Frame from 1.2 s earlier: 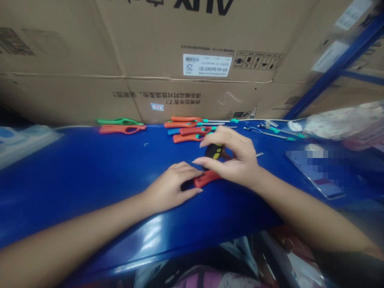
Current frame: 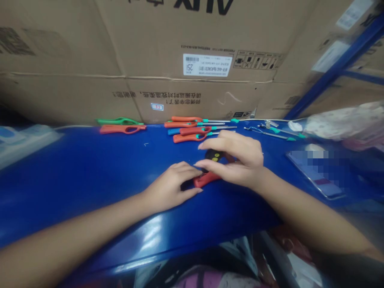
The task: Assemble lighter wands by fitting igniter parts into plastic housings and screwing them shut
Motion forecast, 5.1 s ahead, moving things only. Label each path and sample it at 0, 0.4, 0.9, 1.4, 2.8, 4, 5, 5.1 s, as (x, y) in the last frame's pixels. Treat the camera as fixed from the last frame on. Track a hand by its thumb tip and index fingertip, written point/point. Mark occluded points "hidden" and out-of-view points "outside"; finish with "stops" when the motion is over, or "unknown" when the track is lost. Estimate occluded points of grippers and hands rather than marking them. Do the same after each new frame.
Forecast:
black and yellow screwdriver: (211, 157) (213, 161) (205, 155) (203, 156) (198, 166) (203, 167) (251, 137) (251, 136)
assembled red lighter wand: (212, 177) (207, 179) (214, 174) (213, 176) (206, 181) (201, 185) (207, 157) (205, 149)
left hand: (202, 190)/(204, 180) (202, 190)/(204, 182) (203, 190)/(206, 177) (202, 190)/(205, 179) (201, 188)/(206, 180) (201, 189)/(202, 182) (189, 164)/(191, 154) (186, 155)/(186, 147)
right hand: (201, 163)/(194, 149) (200, 167)/(195, 156) (206, 155)/(194, 142) (206, 156)/(190, 141) (199, 172)/(181, 160) (190, 181)/(190, 160) (259, 148)/(249, 141) (261, 149)/(249, 142)

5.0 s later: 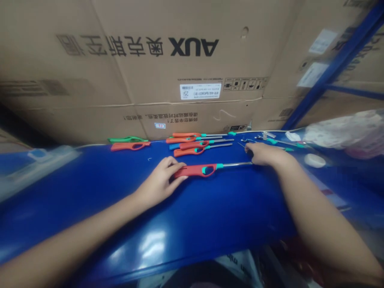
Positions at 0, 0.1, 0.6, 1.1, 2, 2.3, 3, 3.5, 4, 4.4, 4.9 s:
black and yellow screwdriver: (247, 149) (247, 148) (259, 163) (259, 162) (254, 155) stops
assembled red lighter wand: (203, 170) (201, 162) (197, 135) (199, 137) stops
red housing half: (130, 146) (130, 146) (130, 146) (130, 146) (137, 146) (151, 153) (196, 178) (201, 175) (207, 191) (202, 193) (201, 192)
red housing half: hidden hidden hidden hidden hidden hidden (195, 181) (200, 179) (198, 173) stops
metal nozzle tube with teal tip: (277, 147) (277, 147) (277, 147) (277, 147) (277, 147) (277, 147) (277, 147) (277, 147) (277, 147) (277, 147) (281, 140)
left hand: (186, 177)/(188, 168) (184, 168)/(184, 161) (186, 138)/(184, 137) (191, 140)/(191, 135) (139, 149)/(133, 153) unknown
right hand: (256, 159)/(246, 153) (257, 160)/(246, 154) (253, 159)/(245, 151) (249, 157)/(244, 149) (207, 174)/(204, 174) (206, 171)/(198, 163) (215, 186)/(213, 187) (212, 178)/(217, 175) (217, 177)/(227, 180) (233, 147)/(237, 150) (262, 140)/(261, 137)

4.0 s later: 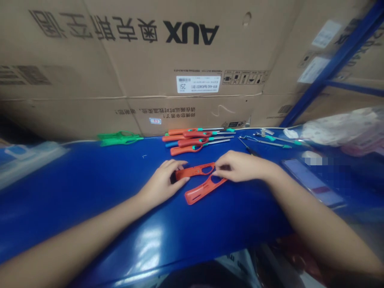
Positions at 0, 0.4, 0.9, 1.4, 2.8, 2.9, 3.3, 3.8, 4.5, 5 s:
red housing half: (205, 190) (200, 192) (199, 191) (195, 186) stops
red housing half: (196, 171) (198, 170) (198, 170) (182, 163) stops
metal nozzle tube with teal tip: (268, 142) (268, 142) (281, 137) (211, 152) (218, 185) (218, 185) (216, 184) (215, 184) stops
left hand: (187, 177)/(189, 165) (197, 199)/(202, 178) (193, 200)/(198, 180) (185, 175)/(182, 166) (190, 184)/(196, 181) (190, 184)/(196, 180) (190, 180)/(195, 178) (191, 181)/(195, 179) (188, 187)/(198, 179) (188, 187)/(199, 179)
right hand: (215, 175)/(226, 178) (231, 144)/(235, 147) (261, 137)/(259, 134) (215, 156)/(211, 157) (222, 187)/(224, 192) (221, 186)/(226, 191) (223, 183)/(224, 191) (224, 189)/(223, 194) (220, 188)/(223, 193) (216, 187)/(221, 191)

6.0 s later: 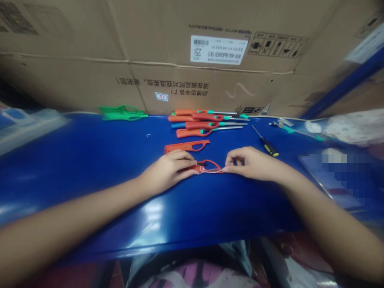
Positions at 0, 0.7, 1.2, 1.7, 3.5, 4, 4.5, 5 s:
metal nozzle tube with teal tip: (224, 170) (229, 165) (228, 167) (227, 168) (239, 167) stops
teal igniter trigger: hidden hidden hidden hidden hidden (277, 119) (220, 144) (220, 144)
right hand: (222, 169)/(229, 172) (209, 164)/(212, 166) (209, 163)/(210, 168) (222, 166)/(227, 167) unknown

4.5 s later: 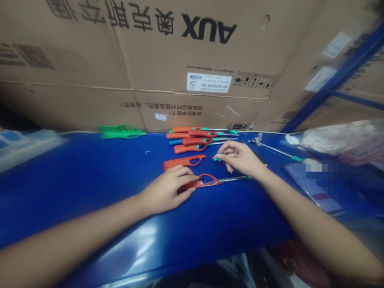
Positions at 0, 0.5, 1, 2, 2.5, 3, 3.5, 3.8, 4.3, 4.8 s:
teal igniter trigger: (217, 158) (216, 159) (211, 157) (204, 181) (202, 180) (203, 181) (204, 182) (203, 180) (204, 183) (205, 183)
right hand: (214, 158)/(220, 154) (213, 157)/(216, 157) (213, 159)/(215, 161) (212, 181)/(214, 186) (211, 183)/(215, 188) (213, 184)/(215, 190) (213, 183)/(213, 187) (213, 182)/(212, 184) (210, 187)/(209, 186) (204, 188)/(203, 187)

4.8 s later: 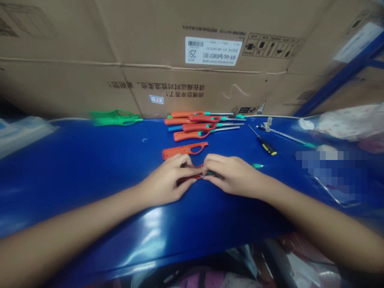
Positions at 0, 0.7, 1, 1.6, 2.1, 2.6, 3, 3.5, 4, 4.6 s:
left hand: (195, 178)/(205, 176) (196, 178)/(204, 176) (196, 179)/(203, 176) (196, 179)/(205, 172) (196, 179)/(207, 169) (196, 179)/(206, 170) (196, 181)/(206, 171) (196, 182)/(205, 168) (196, 177)/(201, 163) (197, 182)/(205, 171)
right hand: (206, 178)/(205, 177) (205, 176)/(202, 176) (205, 177)/(204, 176) (207, 172)/(209, 170) (207, 169)/(210, 172) (210, 171)/(212, 174) (211, 173)/(212, 173) (213, 172)/(213, 172) (216, 155)/(216, 153) (262, 123)/(265, 120)

